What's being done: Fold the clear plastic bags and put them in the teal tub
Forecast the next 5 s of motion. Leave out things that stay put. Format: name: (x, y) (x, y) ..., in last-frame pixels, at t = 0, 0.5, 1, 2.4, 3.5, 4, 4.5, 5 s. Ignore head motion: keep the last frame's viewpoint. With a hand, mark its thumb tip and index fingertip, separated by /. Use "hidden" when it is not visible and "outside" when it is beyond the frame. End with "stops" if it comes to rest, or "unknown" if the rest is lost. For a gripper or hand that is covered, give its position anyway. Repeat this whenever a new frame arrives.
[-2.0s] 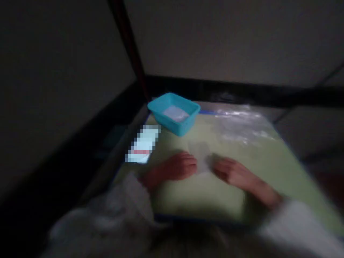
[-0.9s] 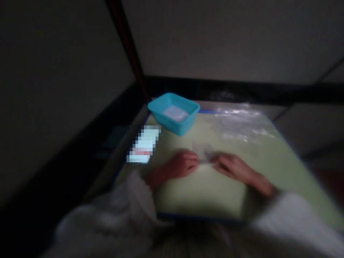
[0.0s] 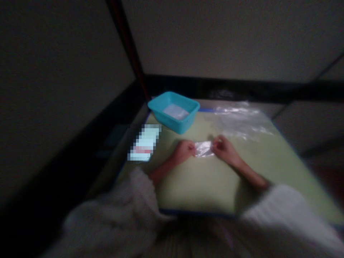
left hand: (195, 152)/(194, 152) (197, 149)/(193, 141) (199, 149)/(193, 141) (200, 161)/(202, 148) (200, 162)/(202, 147) (201, 162)/(202, 148) (198, 154)/(202, 149) (201, 150)/(200, 155)
right hand: (211, 147)/(215, 145) (214, 144)/(214, 143) (199, 165)/(197, 148) (198, 166)/(200, 145) (207, 164)/(204, 144) (211, 156)/(208, 156) (214, 152)/(211, 153) (215, 148)/(215, 142)

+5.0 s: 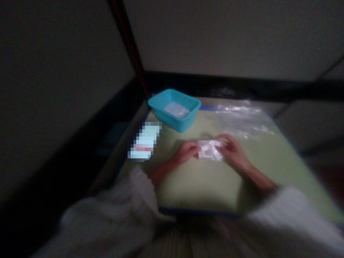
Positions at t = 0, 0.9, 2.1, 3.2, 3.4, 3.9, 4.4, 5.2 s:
folded clear plastic bag: (210, 150) (208, 148) (206, 146) (208, 144) (208, 145) (208, 145) (234, 132) (214, 125)
teal plastic tub: (175, 110) (175, 110) (175, 110) (175, 110) (175, 110) (174, 110) (194, 118) (211, 136)
left hand: (202, 149)/(201, 153) (203, 150)/(204, 145) (202, 151)/(203, 137) (187, 129)/(182, 129) (174, 119)/(171, 122) (171, 116)/(168, 119) (179, 126)/(178, 125) (187, 138)/(187, 136)
right hand: (216, 147)/(216, 141) (211, 149)/(210, 144) (212, 148)/(210, 141) (216, 147)/(213, 140) (216, 147)/(212, 141) (216, 148)/(212, 142) (240, 130)/(241, 123) (228, 122)/(227, 111)

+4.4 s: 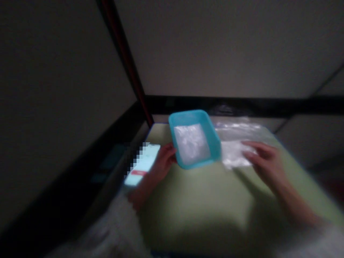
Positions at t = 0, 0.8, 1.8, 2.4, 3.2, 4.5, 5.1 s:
folded clear plastic bag: (235, 154) (213, 150) (212, 161) (210, 162) (208, 163) stops
teal plastic tub: (194, 140) (212, 159) (215, 162) stops
left hand: (179, 150)/(178, 148) (186, 163)/(188, 159) (188, 166)/(189, 163) stops
right hand: (242, 153)/(242, 145) (227, 146)/(226, 135) (224, 160)/(210, 144) (221, 163)/(202, 146) (218, 170)/(216, 173) (221, 170)/(213, 172) (221, 169)/(212, 170)

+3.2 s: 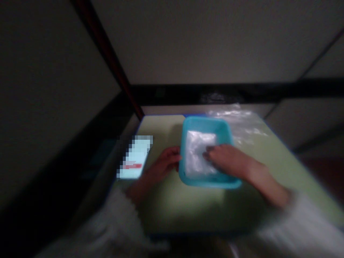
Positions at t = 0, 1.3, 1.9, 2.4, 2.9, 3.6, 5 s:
folded clear plastic bag: (201, 153) (200, 153) (200, 153) (200, 153) (200, 152) (199, 152) (170, 127)
teal plastic tub: (209, 153) (208, 152) (208, 152) (207, 152) (206, 151) (206, 151) (171, 126)
left hand: (182, 159)/(183, 157) (182, 158)/(183, 154) (182, 157)/(182, 154) (180, 156)/(182, 152) (181, 156)/(181, 152) (181, 156)/(182, 152) (160, 132)/(156, 134)
right hand: (211, 158)/(209, 162) (214, 158)/(206, 161) (213, 158)/(205, 158) (214, 151)/(208, 151) (213, 152)/(208, 156) (214, 156)/(214, 161) (218, 135)/(211, 136)

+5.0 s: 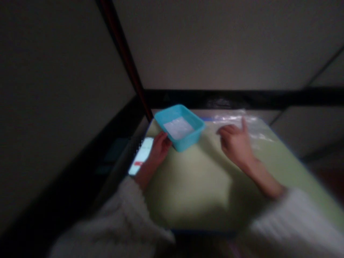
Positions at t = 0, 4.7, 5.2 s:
teal plastic tub: (180, 128) (171, 122) (171, 122)

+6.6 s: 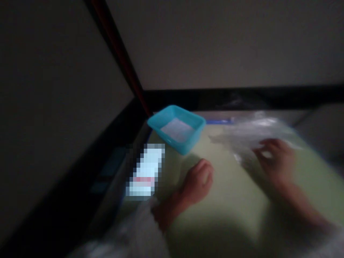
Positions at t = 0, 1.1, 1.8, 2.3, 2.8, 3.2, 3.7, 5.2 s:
loose clear plastic bag: (248, 145) (228, 186) (223, 179) (228, 187) (237, 208) (235, 214) (233, 222) (231, 203)
left hand: (210, 173)/(214, 177) (209, 171)/(208, 168) (206, 168)/(200, 158) (204, 172)/(198, 151) (212, 201)/(217, 162) (206, 182)/(202, 152) (218, 203)/(219, 161) (206, 174)/(206, 150)
right hand: (255, 148)/(258, 152) (266, 198)/(253, 185) (246, 153)/(244, 152) (252, 176)/(249, 161) (246, 183)/(236, 162) (273, 218)/(243, 185) (248, 205)/(227, 163) (245, 168)/(242, 152)

